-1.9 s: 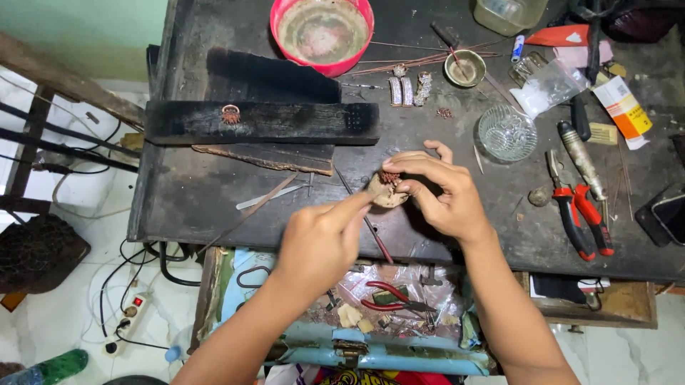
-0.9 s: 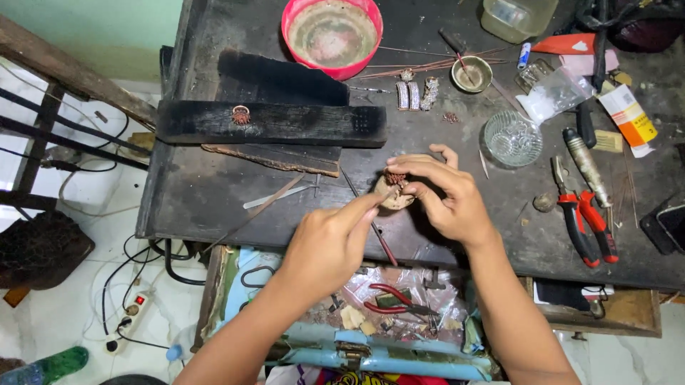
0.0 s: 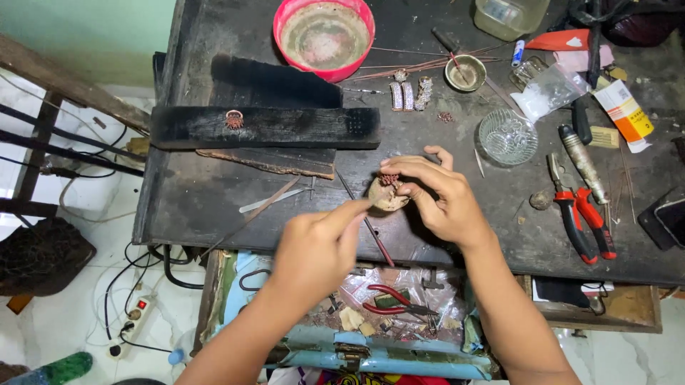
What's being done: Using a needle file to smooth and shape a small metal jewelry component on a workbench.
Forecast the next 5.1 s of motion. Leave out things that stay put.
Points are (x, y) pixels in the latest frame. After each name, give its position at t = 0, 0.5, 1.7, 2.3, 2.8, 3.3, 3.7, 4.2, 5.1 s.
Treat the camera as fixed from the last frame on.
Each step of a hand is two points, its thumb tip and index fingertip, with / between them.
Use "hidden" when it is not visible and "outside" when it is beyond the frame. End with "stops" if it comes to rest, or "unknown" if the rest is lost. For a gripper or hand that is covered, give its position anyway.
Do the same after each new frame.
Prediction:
flat metal needle file: (376, 200) (370, 210) (381, 199) (385, 190) (370, 211) (384, 190) (381, 195) (369, 212) (377, 201)
left hand: (355, 222)/(370, 213) (350, 225)/(368, 214) (367, 213)/(379, 200) (366, 214)/(380, 200) (343, 235)/(358, 224) (366, 215)/(380, 201) (359, 220)/(374, 207) (344, 234)/(361, 223) (360, 222)/(377, 212)

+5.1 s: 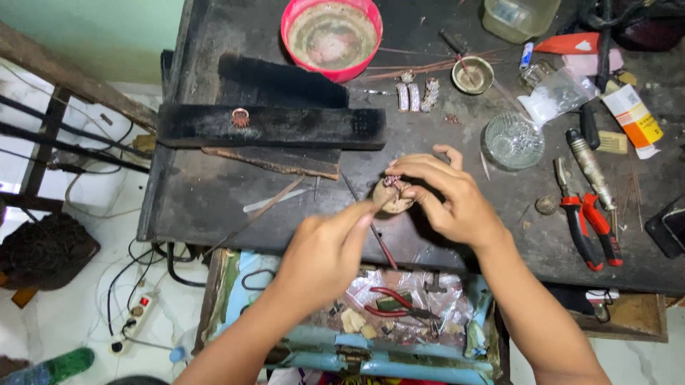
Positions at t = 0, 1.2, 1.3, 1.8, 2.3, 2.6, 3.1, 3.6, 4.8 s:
flat metal needle file: (382, 202) (380, 199) (389, 189) (377, 205) (388, 189) (389, 188) (374, 209) (388, 191) (375, 208)
left hand: (365, 224)/(382, 214) (361, 219)/(374, 210) (372, 207)/(385, 199) (356, 227)/(369, 219) (369, 212)/(383, 202) (373, 208)/(386, 200) (351, 232)/(366, 223) (371, 210)/(384, 202) (349, 225)/(364, 218)

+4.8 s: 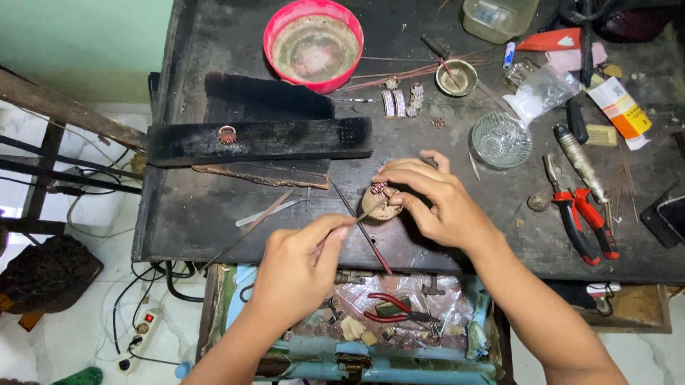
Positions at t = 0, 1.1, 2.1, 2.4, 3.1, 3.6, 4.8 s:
flat metal needle file: (364, 216) (369, 210) (362, 214) (364, 216) (365, 216) (377, 198) (355, 221)
left hand: (338, 235)/(353, 227) (353, 231)/(368, 222) (344, 231)/(357, 225) (342, 234)/(357, 224) (344, 235)/(357, 225) (363, 219)/(371, 202) (332, 242)/(341, 232)
right hand: (389, 198)/(380, 181) (388, 198)/(379, 183) (388, 197)/(379, 181) (388, 197)/(380, 182) (394, 194)/(377, 182) (393, 197)/(377, 182) (397, 200)/(397, 186)

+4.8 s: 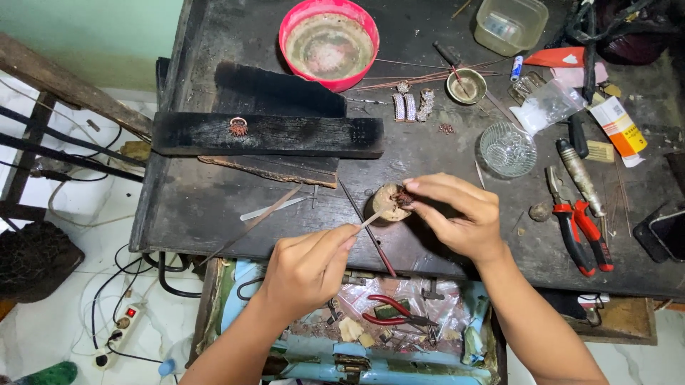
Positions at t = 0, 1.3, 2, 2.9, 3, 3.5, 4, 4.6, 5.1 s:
flat metal needle file: (368, 221) (372, 216) (372, 218) (392, 199) (373, 219) (388, 204) (376, 217) (387, 205) (377, 214)
left hand: (343, 241)/(354, 231) (350, 238)/(362, 231) (347, 239)/(364, 232) (375, 219)/(387, 209) (351, 235)/(369, 229) (374, 222)/(386, 212) (358, 229)/(374, 223) (369, 222)/(384, 216) (360, 232)/(371, 223)
right hand: (409, 203)/(411, 189) (398, 200)/(393, 182) stops

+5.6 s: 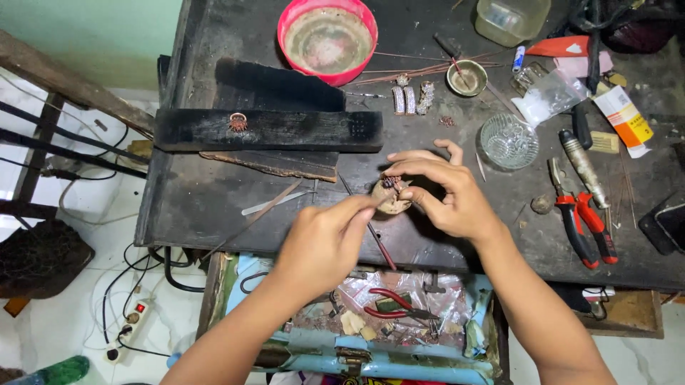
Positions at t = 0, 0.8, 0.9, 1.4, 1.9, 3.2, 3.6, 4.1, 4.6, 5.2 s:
flat metal needle file: (382, 200) (372, 208) (388, 191) (371, 211) (387, 192) (369, 203) (382, 194) (379, 201) (374, 200) (371, 208)
left hand: (366, 215)/(381, 210) (355, 223)/(366, 218) (373, 209)/(384, 198) (348, 221)/(363, 216) (370, 207)/(382, 198) (349, 215)/(361, 207) (366, 211)/(377, 203) (360, 219)/(376, 210) (356, 218)/(369, 210) (348, 228)/(364, 220)

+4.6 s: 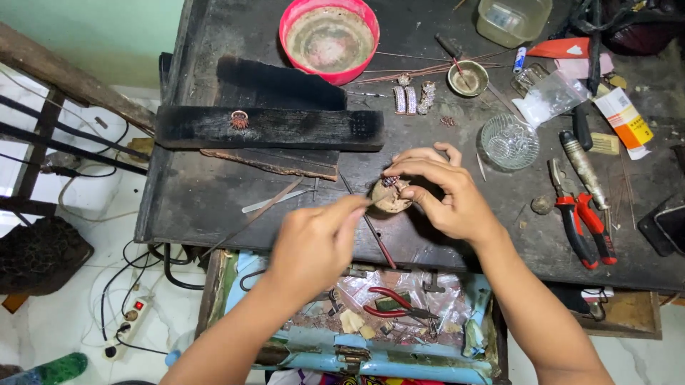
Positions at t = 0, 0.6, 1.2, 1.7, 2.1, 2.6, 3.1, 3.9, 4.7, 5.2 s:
left hand: (358, 218)/(371, 210) (350, 227)/(366, 219) (357, 218)/(371, 208) (365, 205)/(380, 196) (369, 210)/(381, 202) (364, 209)/(375, 203) (361, 217)/(374, 213) (360, 209)/(373, 205) (365, 201)/(378, 195) (361, 205)/(375, 202)

